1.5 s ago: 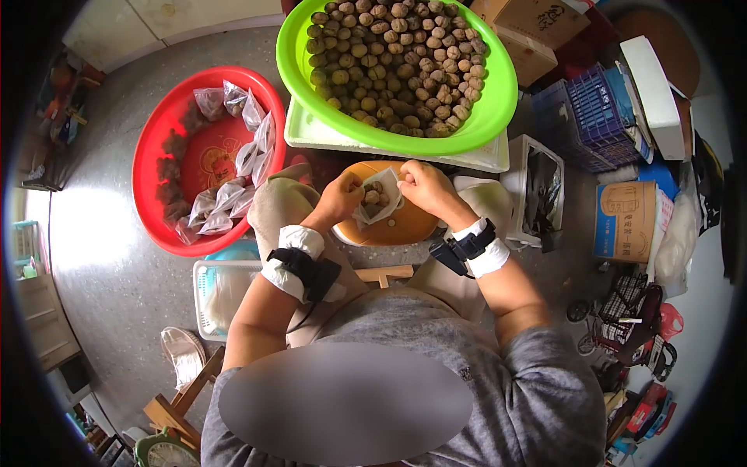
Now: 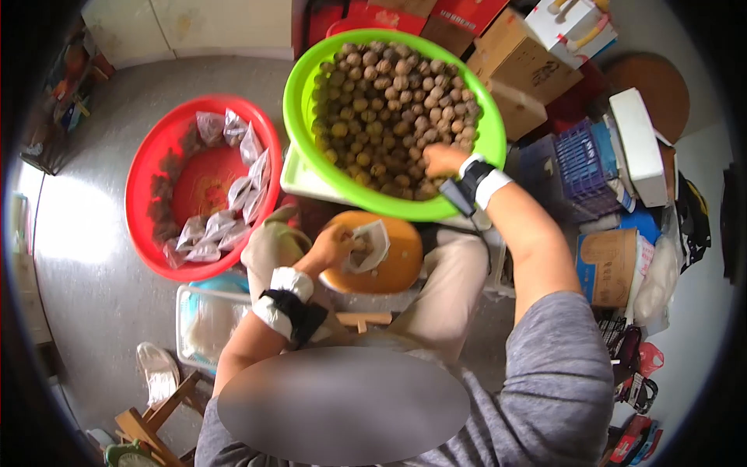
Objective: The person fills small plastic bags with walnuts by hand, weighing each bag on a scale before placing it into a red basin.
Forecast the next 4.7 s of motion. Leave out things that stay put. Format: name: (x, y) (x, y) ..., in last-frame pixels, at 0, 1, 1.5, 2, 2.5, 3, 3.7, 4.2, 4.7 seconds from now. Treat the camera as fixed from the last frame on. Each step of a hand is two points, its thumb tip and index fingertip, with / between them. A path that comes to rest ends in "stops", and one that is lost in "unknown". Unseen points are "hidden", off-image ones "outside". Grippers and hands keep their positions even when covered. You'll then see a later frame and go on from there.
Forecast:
brown walnut: hidden hidden hidden (426, 150) (374, 254) hidden hidden hidden hidden
brown walnut: hidden hidden hidden hidden hidden hidden hidden (419, 155) (423, 220)
right hand: (431, 175)/(433, 166) (414, 223)/(412, 215) (433, 161)/(437, 153) (428, 146)/(422, 141) (381, 257)/(374, 246) (382, 235)/(384, 226) (426, 164)/(429, 155) (421, 158)/(419, 158) (442, 215)/(421, 211)

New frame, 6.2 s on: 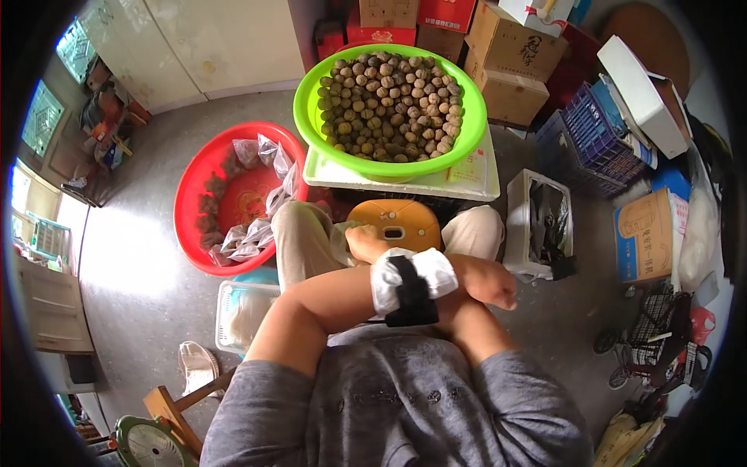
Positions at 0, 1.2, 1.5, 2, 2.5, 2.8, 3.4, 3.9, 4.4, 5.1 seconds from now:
small plastic bag of walnuts: (342, 242) (347, 239) (347, 236) (366, 236) (364, 228) (360, 225) (369, 230) stops
left hand: (507, 304)/(502, 299) (503, 339)/(502, 333) (505, 336)/(504, 330) (368, 222)/(363, 219) (353, 238)/(348, 234) (356, 241)/(355, 238) (360, 239)/(360, 235) (361, 237)/(361, 233) stops
right hand: (359, 242)/(359, 242) (364, 235)/(364, 233) (364, 232)/(363, 228) (376, 225)/(374, 220) (382, 223)/(383, 220) (377, 227)/(376, 223) (379, 223)/(381, 219) (432, 102)/(434, 100) (453, 85)/(452, 80) (392, 171)/(380, 163)

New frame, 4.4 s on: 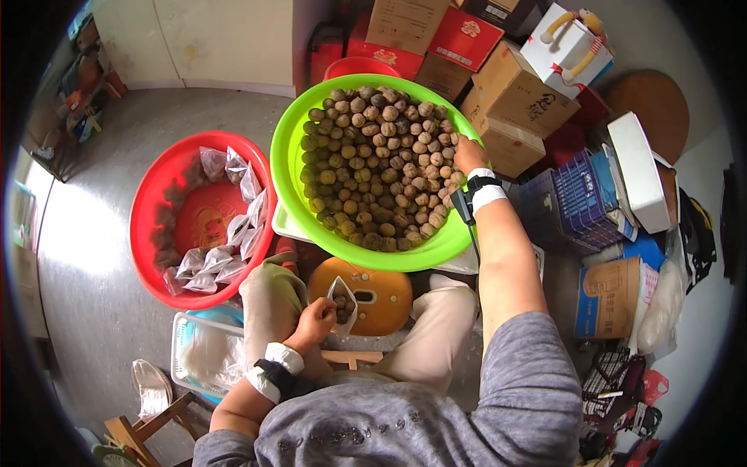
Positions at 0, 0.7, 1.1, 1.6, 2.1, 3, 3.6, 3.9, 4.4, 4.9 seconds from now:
dark brown walnut: hidden (374, 279) (346, 309) hidden hidden hidden hidden hidden hidden hidden
right hand: (463, 149)/(462, 140) (388, 282)/(374, 265) (351, 314)/(352, 303) (413, 247)/(409, 236) (451, 159)/(456, 151) (349, 319)/(346, 302) (369, 294)/(367, 289) (367, 298)/(364, 294) (363, 303)/(361, 295) (387, 281)/(382, 273)

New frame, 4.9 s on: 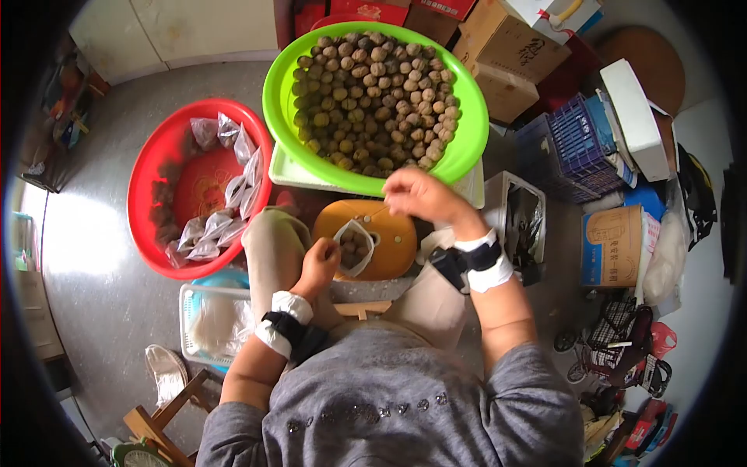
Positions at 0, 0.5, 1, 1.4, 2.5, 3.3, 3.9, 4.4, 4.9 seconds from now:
brown walnut: hidden (429, 95) (410, 100) (366, 226) hidden hidden hidden hidden hidden
left hand: (338, 252)/(335, 248) (338, 250)/(336, 248) (337, 249)/(335, 246) (336, 249)/(334, 246) (338, 250)/(335, 246) (335, 250)/(333, 250) (338, 250)/(335, 243) (356, 263)/(351, 254) (365, 271)/(356, 260)
right hand: (389, 201)/(384, 194) (430, 95)/(436, 89) (410, 105)/(408, 101) (368, 233)/(364, 219) (451, 111)/(450, 109) (422, 192)/(408, 190) (361, 238)/(365, 229) (359, 250)/(357, 243) (363, 251)/(358, 242)

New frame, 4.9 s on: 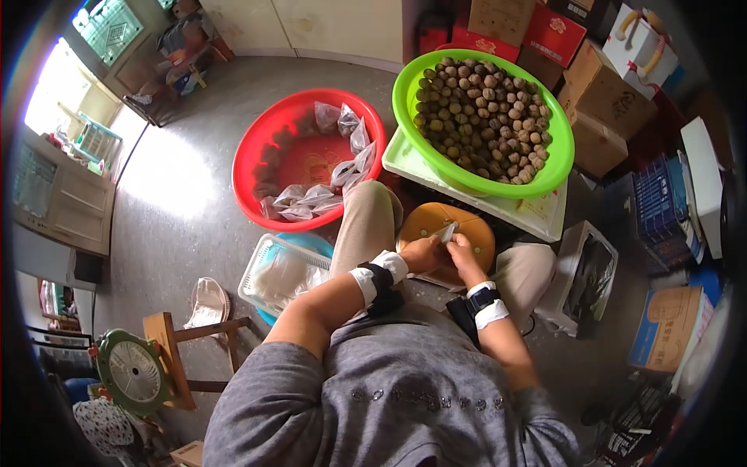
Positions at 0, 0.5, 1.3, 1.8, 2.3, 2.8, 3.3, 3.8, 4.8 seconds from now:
small plastic bag of walnuts: (442, 248) (443, 266) (341, 125) (321, 140) (336, 148) (342, 147) stops
left hand: (443, 258)/(437, 247) (438, 258)/(442, 247) (327, 110)/(328, 112) (316, 126)/(315, 129) (330, 134)/(330, 139) (340, 130)/(340, 135) (303, 165)/(304, 166) (292, 291)/(291, 292) (306, 299)/(311, 288)
right hand: (446, 243)/(443, 236) (460, 253)/(460, 249) (440, 224)/(443, 221) (451, 243)/(454, 241) (453, 255)/(455, 254) (454, 251)/(455, 251) (450, 232)/(451, 234) (420, 209)/(422, 208) (353, 203)/(353, 193)

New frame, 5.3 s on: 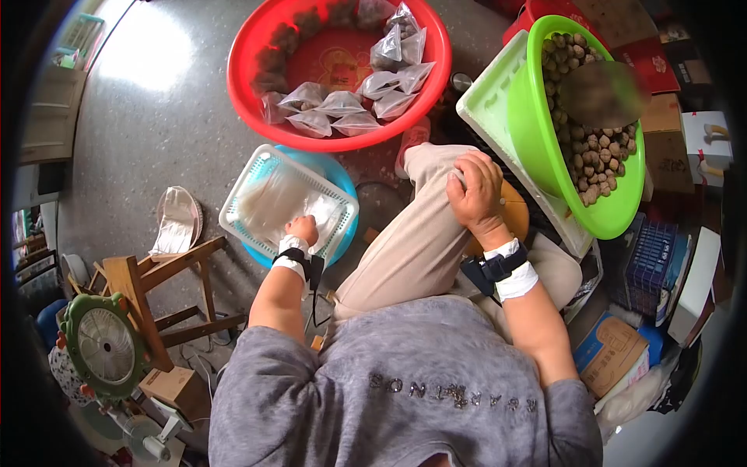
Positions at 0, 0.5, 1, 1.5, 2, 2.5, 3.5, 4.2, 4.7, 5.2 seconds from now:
empty clear plastic bag: (313, 212) (356, 166) (544, 230) (542, 243) (532, 245) (521, 232) (518, 236) (510, 232) (515, 228) (495, 231)
left hand: (310, 225)/(311, 224) (322, 158)/(330, 154) (546, 186)/(557, 183) (536, 205)/(542, 194) (506, 209)/(509, 201) (518, 252)/(515, 205) (510, 249)/(507, 238) (504, 243)/(500, 237) (500, 231)/(495, 221) (505, 215)/(495, 210)
right hand: (454, 175)/(460, 164) (456, 180)/(467, 168) (576, 245)/(562, 237) (559, 261)/(557, 261) (561, 264)/(558, 264) (552, 249)/(551, 235) (515, 256)/(510, 246) (518, 250)/(517, 239) (521, 251)/(524, 245) (562, 257)/(558, 249)

